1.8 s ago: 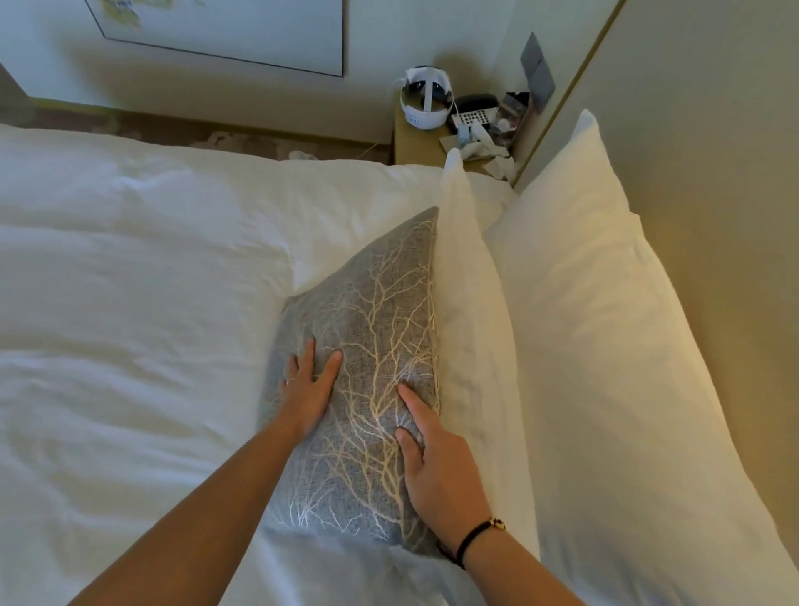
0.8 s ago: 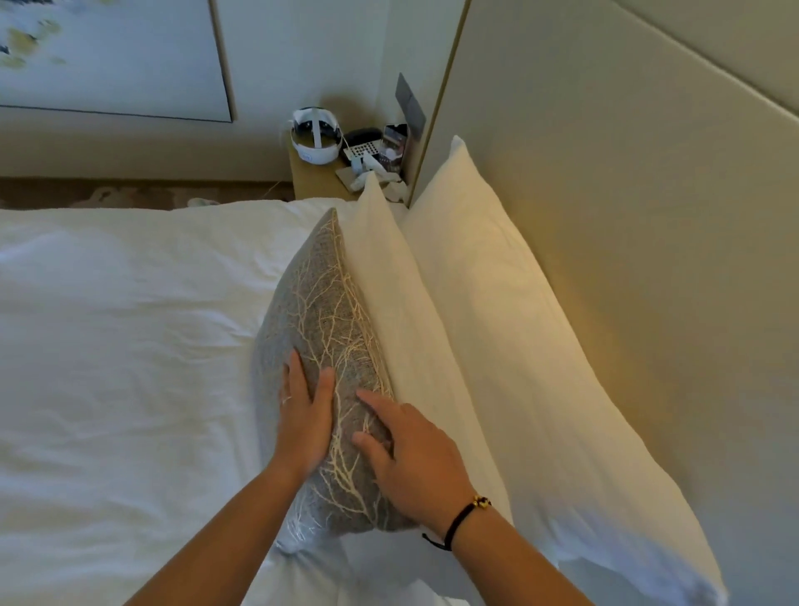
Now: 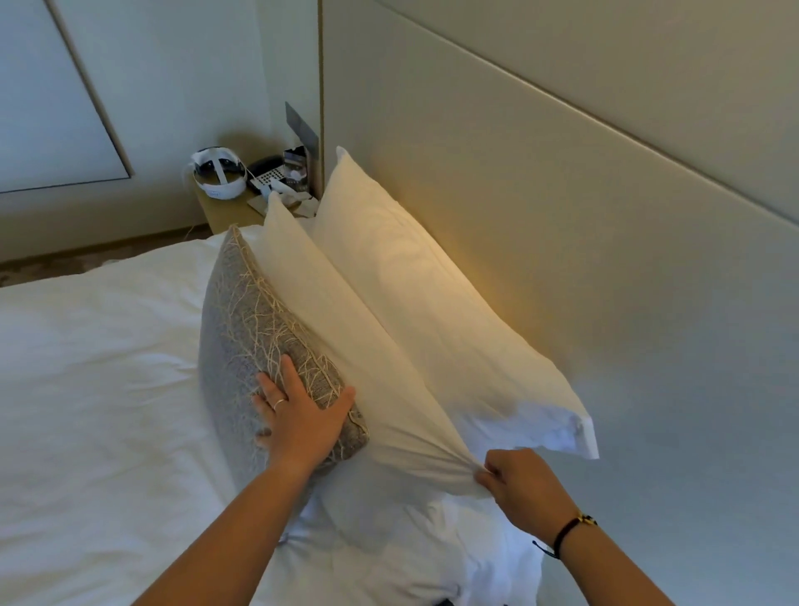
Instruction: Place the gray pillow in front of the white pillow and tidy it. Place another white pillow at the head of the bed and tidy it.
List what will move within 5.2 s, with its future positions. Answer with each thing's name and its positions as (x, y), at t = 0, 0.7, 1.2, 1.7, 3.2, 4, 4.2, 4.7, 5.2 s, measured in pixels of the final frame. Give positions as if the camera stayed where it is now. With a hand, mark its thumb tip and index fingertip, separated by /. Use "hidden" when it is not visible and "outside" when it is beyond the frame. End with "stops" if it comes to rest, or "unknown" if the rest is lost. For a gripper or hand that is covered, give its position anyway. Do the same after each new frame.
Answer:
gray pillow with branch pattern: (265, 356) (266, 371) (274, 392) (274, 392) hidden hidden hidden hidden hidden
large white pillow: (439, 312) (441, 328) (466, 345) (520, 357) hidden hidden hidden hidden hidden
left hand: (352, 387)/(282, 357) (360, 405)/(290, 371) (419, 456)/(349, 420) (593, 553)/(583, 529) unknown
right hand: (477, 468)/(506, 485) (612, 421)/(629, 443) (611, 451)/(627, 474) outside unknown

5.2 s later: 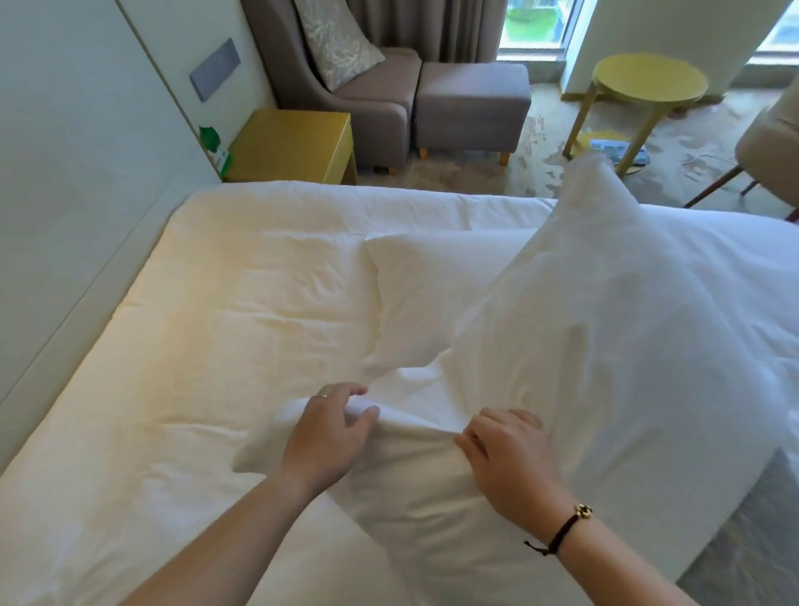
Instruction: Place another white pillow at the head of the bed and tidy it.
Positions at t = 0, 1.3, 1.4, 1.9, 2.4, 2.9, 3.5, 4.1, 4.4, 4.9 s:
large white pillow: (568, 425) (553, 467) (548, 472) (507, 484) (53, 554) outside outside outside outside outside
left hand: (374, 407)/(367, 392) (385, 495)/(357, 528) (386, 488)/(364, 520) (332, 543)/(282, 542) outside outside outside outside outside outside
right hand: (463, 439)/(478, 455) (468, 415)/(496, 396) (466, 397)/(502, 394) (444, 368)/(483, 383) (55, 408)/(103, 438) outside outside/(1, 427) outside outside outside

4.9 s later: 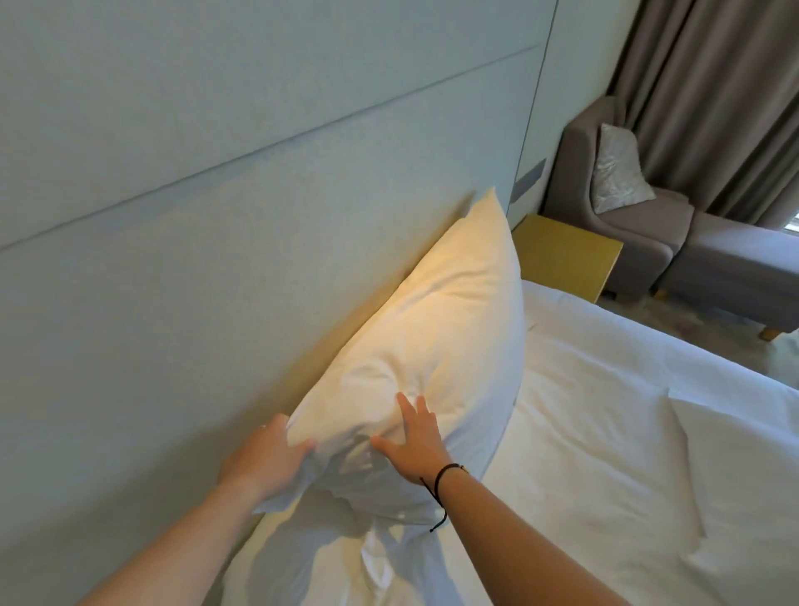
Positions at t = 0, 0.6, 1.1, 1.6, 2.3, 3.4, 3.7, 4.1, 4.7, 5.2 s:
large white pillow: (418, 362) (427, 375) (438, 377) (399, 363) stops
small white pillow: (743, 500) (743, 500) (743, 500) (743, 500) (743, 500) outside outside outside outside outside
left hand: (315, 438)/(291, 442) (282, 397)/(271, 423) (296, 405)/(286, 373) (499, 542)/(499, 521) (571, 575)/(570, 564) (623, 598)/(628, 597) (594, 578)/(593, 573) outside/(561, 605) (593, 538)/(584, 511) (628, 532)/(580, 506)
right hand: (371, 437)/(399, 393) (369, 482)/(402, 424) (380, 519)/(426, 463) outside/(620, 602) (752, 594)/(724, 544) outside outside outside (658, 507)/(659, 524) (678, 603)/outside

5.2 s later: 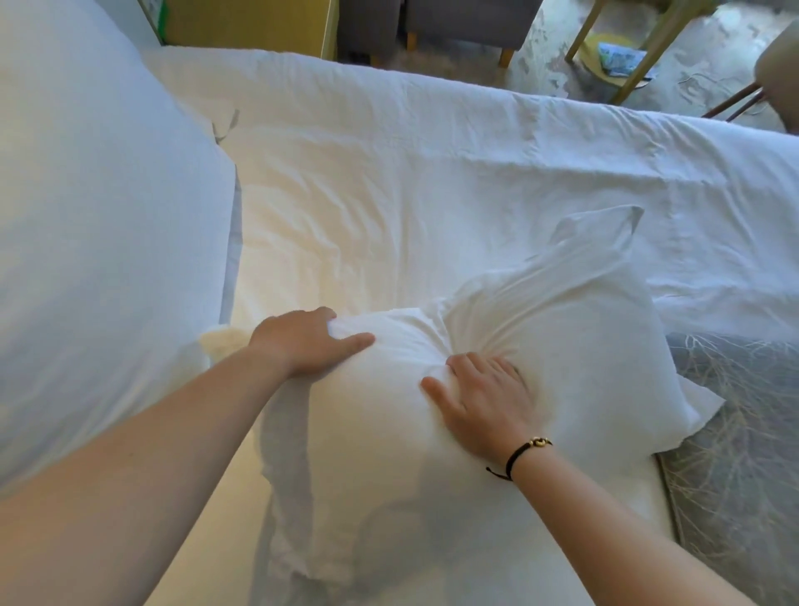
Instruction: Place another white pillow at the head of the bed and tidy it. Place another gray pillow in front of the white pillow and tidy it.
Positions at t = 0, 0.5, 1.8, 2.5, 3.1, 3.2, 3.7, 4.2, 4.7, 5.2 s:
small white pillow: (474, 400) (489, 443) (302, 262) (199, 282) (213, 282) (196, 290) (170, 295) stops
gray pillow with branch pattern: (743, 462) (743, 462) (743, 462) (743, 462) (743, 462) (743, 462) (743, 462) outside outside outside
left hand: (371, 334)/(331, 328) (363, 472)/(304, 480) (30, 501)/(32, 575) (80, 494)/(58, 538) (112, 524)/(91, 478) (237, 533)/(231, 476) (501, 508)/(508, 482) (507, 535)/(524, 531) (493, 516)/(501, 525) (502, 510)/(475, 470)
right hand: (430, 379)/(449, 379) (459, 385)/(466, 343) (259, 94)/(261, 53) (114, 394)/(244, 317) (193, 420)/(246, 359) (251, 452)/(273, 405) (663, 600)/(690, 582) (683, 587)/(752, 571) (719, 590)/(702, 569) outside

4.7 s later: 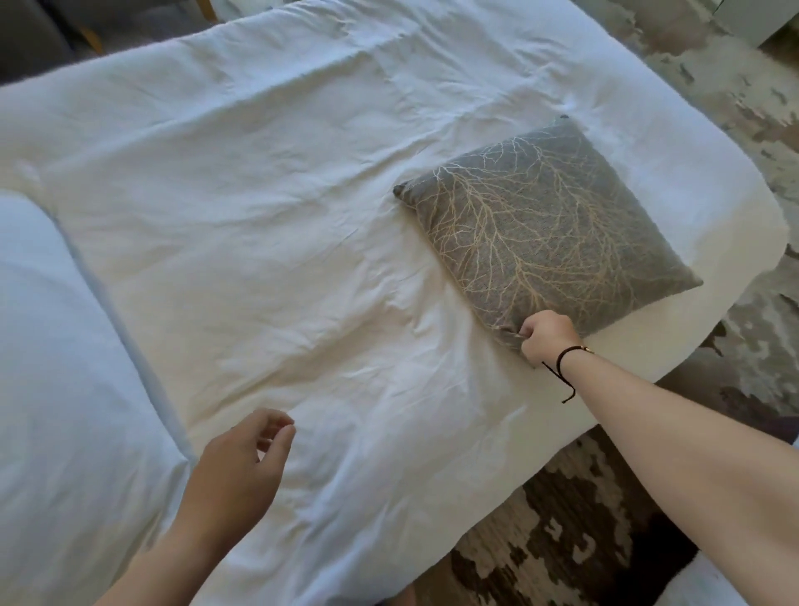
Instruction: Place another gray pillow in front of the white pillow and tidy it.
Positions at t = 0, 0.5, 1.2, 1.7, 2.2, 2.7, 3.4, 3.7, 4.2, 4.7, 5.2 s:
gray pillow with branch pattern: (539, 237) (212, 437) outside outside outside outside outside stops
left hand: (290, 430)/(294, 433) (74, 448)/(89, 426) outside unknown
right hand: (530, 350)/(516, 344) outside (129, 429)/(79, 445) outside outside outside unknown

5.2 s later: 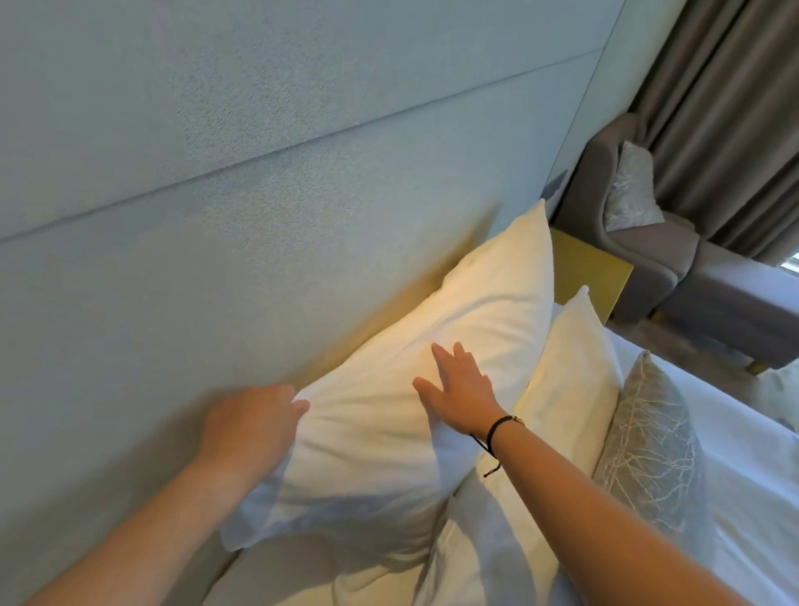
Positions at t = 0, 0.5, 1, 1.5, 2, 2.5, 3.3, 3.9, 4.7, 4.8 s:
large white pillow: (412, 400) (432, 384) (439, 367) (426, 377) (404, 383) stops
small white pillow: (543, 450) (543, 450) (543, 450) (543, 450) (543, 450) (543, 450) (538, 472) (536, 476) (530, 472) (522, 471)
left hand: (303, 391)/(273, 416) (438, 307)/(425, 301) (466, 256)/(470, 257) (416, 311)/(418, 305) (286, 403)/(300, 398) (407, 502)/(419, 486) (489, 559)/(464, 547) (523, 586)/(502, 561) (452, 507)/(427, 526) (438, 510)/(411, 529)
right hand: (416, 377)/(435, 345) (473, 383)/(500, 369) (461, 384)/(488, 372) (428, 387)/(465, 373) (391, 407)/(427, 379) (447, 515)/(455, 472) (540, 460)/(527, 445) (571, 430)/(577, 440) (489, 493)/(526, 458) (478, 503)/(512, 460)

